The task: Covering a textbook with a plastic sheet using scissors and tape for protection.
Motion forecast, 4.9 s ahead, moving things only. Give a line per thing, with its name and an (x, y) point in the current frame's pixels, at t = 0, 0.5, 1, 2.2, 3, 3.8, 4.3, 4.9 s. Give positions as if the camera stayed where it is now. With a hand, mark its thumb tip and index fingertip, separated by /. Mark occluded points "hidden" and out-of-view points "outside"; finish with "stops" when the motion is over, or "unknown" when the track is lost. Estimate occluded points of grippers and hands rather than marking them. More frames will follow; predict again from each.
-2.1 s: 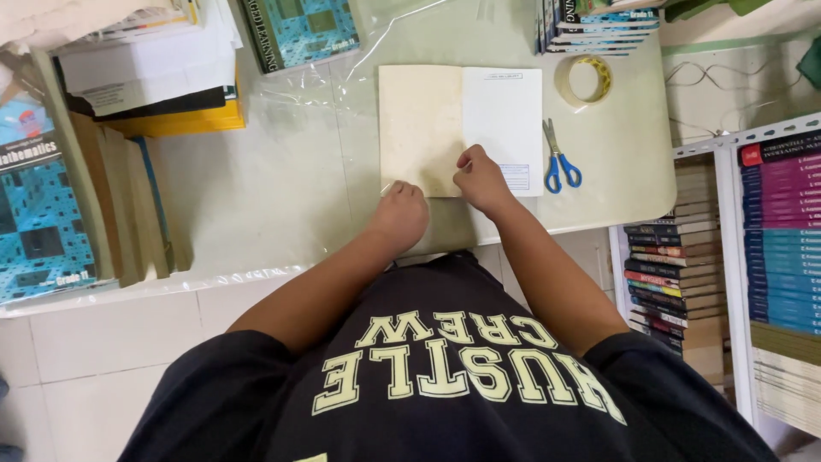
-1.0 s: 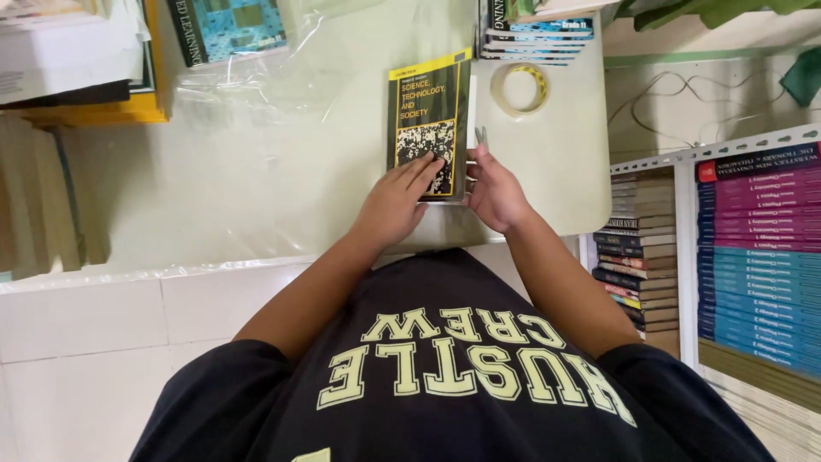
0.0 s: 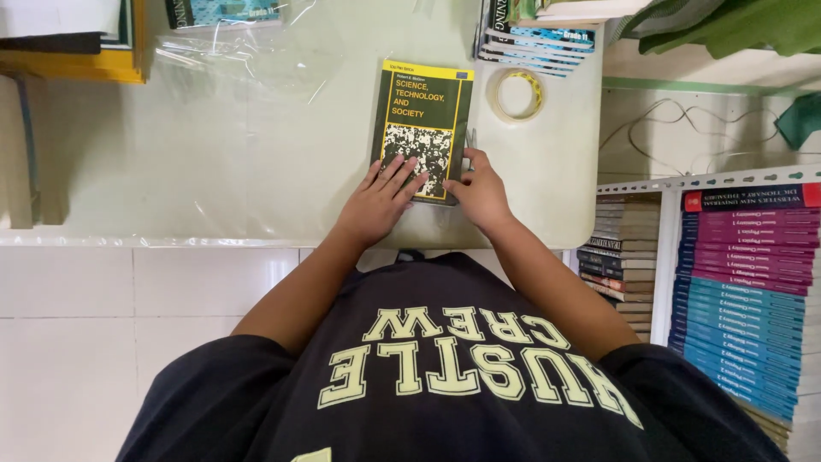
dark green and yellow Science, Technology, and Society textbook: (421, 131) (420, 133) (405, 126) (371, 128) stops
roll of clear tape with yellow core: (516, 95) (516, 95) (516, 95) (482, 135) (450, 162) (413, 188) (392, 202) (388, 198)
blue-handled scissors: (471, 157) (471, 157) (471, 157) (471, 157) (471, 157) (471, 157) (467, 167) (472, 174)
left hand: (410, 206)/(425, 173) (427, 208)/(436, 172) (356, 174)/(351, 175) (468, 180)/(463, 148) (448, 200)/(444, 187) (434, 172)/(437, 155) (407, 180)/(406, 176) (402, 174)/(411, 148)
right hand: (446, 185)/(466, 151) (446, 187)/(463, 153) (482, 149)/(487, 141) (469, 161)/(470, 157) (469, 159)/(471, 151) (448, 160)/(451, 155) (457, 191)/(476, 188) (477, 201)/(494, 191)

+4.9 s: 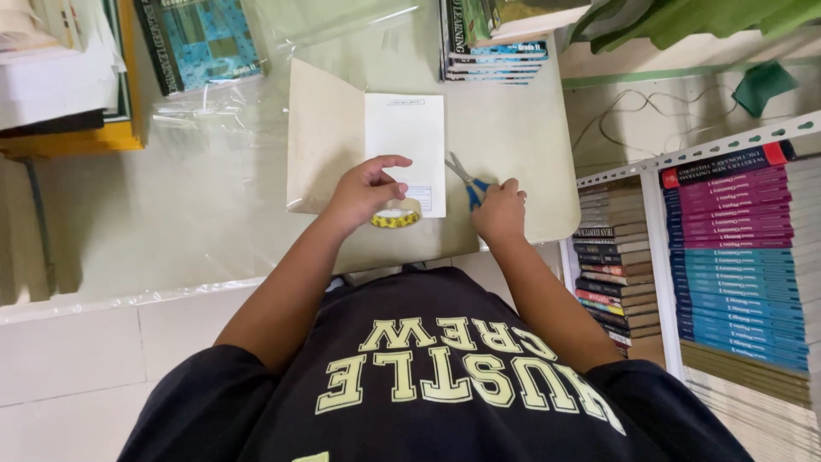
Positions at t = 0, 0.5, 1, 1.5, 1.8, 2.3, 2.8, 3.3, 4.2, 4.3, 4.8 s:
roll of clear tape with yellow core: (395, 213) (391, 215) (391, 216) (394, 228) (392, 231) (399, 231) (460, 218) (462, 233) (529, 206) stops
blue-handled scissors: (470, 184) (474, 188) (473, 205) (444, 220) (439, 220) (450, 216) (479, 179) (454, 179) (464, 192) (475, 193) (477, 196)
left hand: (403, 191)/(408, 167) (399, 195)/(407, 170) (398, 191)/(407, 168) (409, 206)/(423, 184) (408, 212)/(423, 192) (417, 212)/(430, 184) (470, 220)/(462, 205) (436, 218)/(442, 202) (397, 123)/(401, 120) (391, 120)/(395, 120) (419, 184)/(420, 183)
right hand: (477, 208)/(492, 197) (488, 210)/(496, 200) (476, 231)/(485, 221) (458, 245)/(461, 247) (454, 241)/(463, 248) (458, 239)/(475, 244) (480, 211)/(480, 216) (450, 202)/(459, 210) (469, 217)/(479, 213) (482, 218)/(494, 213) (495, 209)/(495, 215)

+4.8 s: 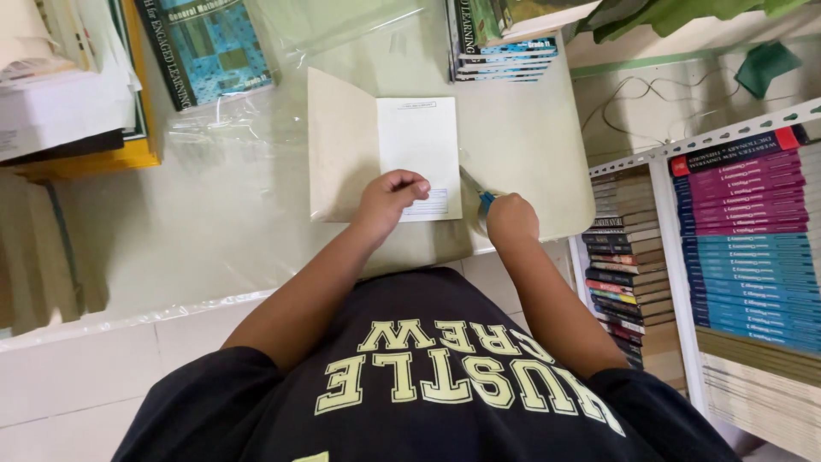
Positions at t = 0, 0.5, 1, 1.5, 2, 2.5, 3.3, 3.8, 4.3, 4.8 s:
dark green and yellow Science, Technology, and Society textbook: (382, 154) (382, 154) (382, 154) (431, 136) (425, 140) (421, 143) (422, 146) stops
blue-handled scissors: (482, 194) (479, 186) (516, 187) stops
left hand: (423, 185)/(425, 184) (433, 196)/(436, 198) (427, 199)/(431, 215) (375, 202)/(377, 193) (358, 207)/(358, 213) (357, 204)/(360, 207) (364, 210)/(362, 212) stops
right hand: (502, 206)/(502, 212) (478, 201)/(480, 191) (448, 202)/(446, 197) (416, 182)/(412, 178) (373, 199)/(377, 196) (371, 202)/(375, 198) (372, 203)/(375, 198) (372, 205)/(374, 198) (363, 215)/(378, 201) (370, 212)/(378, 200)

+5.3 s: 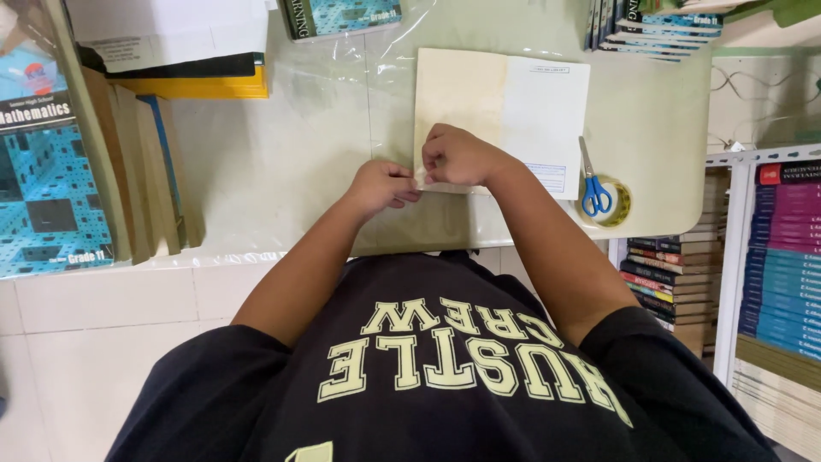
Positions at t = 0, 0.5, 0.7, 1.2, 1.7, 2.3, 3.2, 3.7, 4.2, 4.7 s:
dark green and yellow Science, Technology, and Society textbook: (500, 123) (498, 117) (497, 117) (504, 121) (513, 112) (511, 115) (509, 125) (508, 123) (559, 144) (551, 153)
left hand: (415, 183)/(415, 183) (405, 170)/(402, 153) (406, 170)/(411, 162) (413, 179)/(410, 152) (423, 180)/(404, 144) (417, 185)/(403, 140) (413, 191)/(396, 156) (418, 193)/(405, 152) (465, 162)/(478, 154) (483, 211)/(492, 174)
right hand: (430, 181)/(436, 171) (429, 175)/(437, 165) (426, 179)/(430, 168) (423, 186)/(431, 174) (424, 178)/(431, 166) (433, 144)/(444, 131) (436, 170)/(438, 142) (502, 157)/(504, 143) (555, 142)/(522, 139) (532, 189)/(545, 153)

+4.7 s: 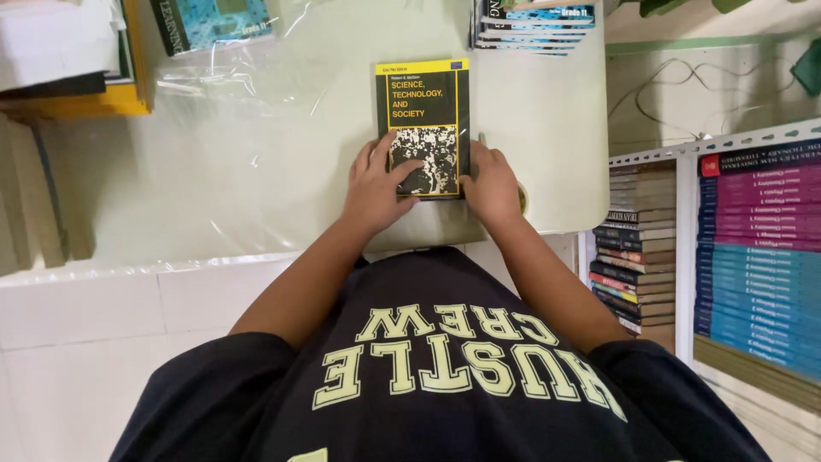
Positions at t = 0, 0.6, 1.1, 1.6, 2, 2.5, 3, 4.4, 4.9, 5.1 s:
dark green and yellow Science, Technology, and Society textbook: (422, 130) (413, 144) (350, 135) (354, 116) stops
roll of clear tape with yellow core: (516, 199) (516, 199) (516, 199) (516, 199) (483, 203) (451, 135) (453, 163) (468, 169) (441, 149) (442, 164)
blue-handled scissors: (482, 141) (482, 141) (482, 141) (481, 166) (481, 161) (486, 153) (504, 141) (504, 141) (481, 155) (485, 168)
left hand: (415, 204)/(420, 166) (416, 185)/(393, 150) (333, 168)/(348, 146) (422, 206)/(437, 196) (447, 220)/(448, 216) (438, 149)/(439, 158) (431, 137)/(431, 162) (475, 147)/(463, 142) (454, 146)/(460, 115) (446, 150)/(457, 116)
right hand: (463, 181)/(472, 145) (439, 221)/(423, 206) (437, 224)/(417, 186) (489, 189)/(495, 178) (494, 178)/(503, 171) (489, 158)/(485, 144) (469, 183)/(469, 176) (484, 138)/(485, 125) (489, 177)/(500, 168) (502, 182)/(506, 172)

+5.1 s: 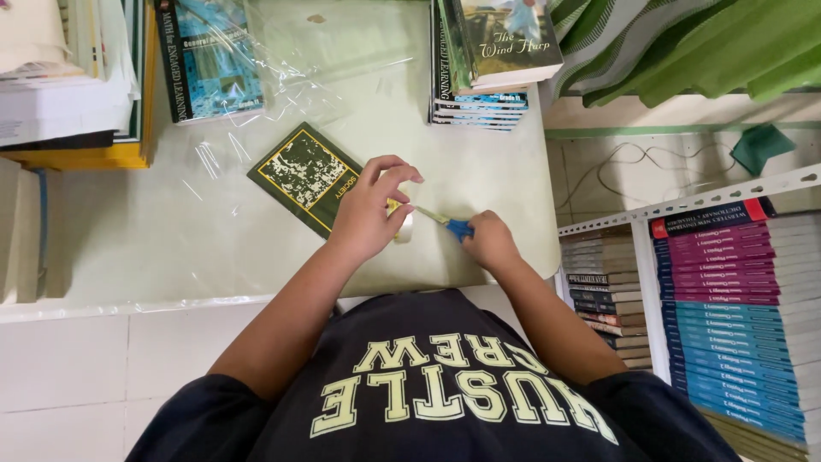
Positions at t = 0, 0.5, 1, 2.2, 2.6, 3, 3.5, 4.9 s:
dark green and yellow Science, Technology, and Society textbook: (319, 184) (319, 184) (319, 184) (319, 184) (319, 184) (319, 184) (329, 175) (398, 194)
roll of clear tape with yellow core: (402, 223) (396, 244) (396, 250) (411, 252) (437, 198) (443, 192) (451, 184) (451, 184)
blue-handled scissors: (449, 223) (452, 236) (441, 246) (452, 242) stops
left hand: (408, 209)/(417, 181) (402, 234)/(422, 196) (400, 246)/(423, 201) (410, 237)/(419, 162) (393, 198)/(385, 134) (407, 222)/(393, 155) (358, 226)/(362, 172) (410, 198)/(411, 196)
right hand: (468, 236)/(471, 226) (466, 267)/(478, 248) (458, 273)/(477, 260) (441, 249)/(448, 237) (433, 228)/(439, 224) (427, 193)/(423, 167) (451, 187)/(452, 183) (454, 210)/(507, 170)

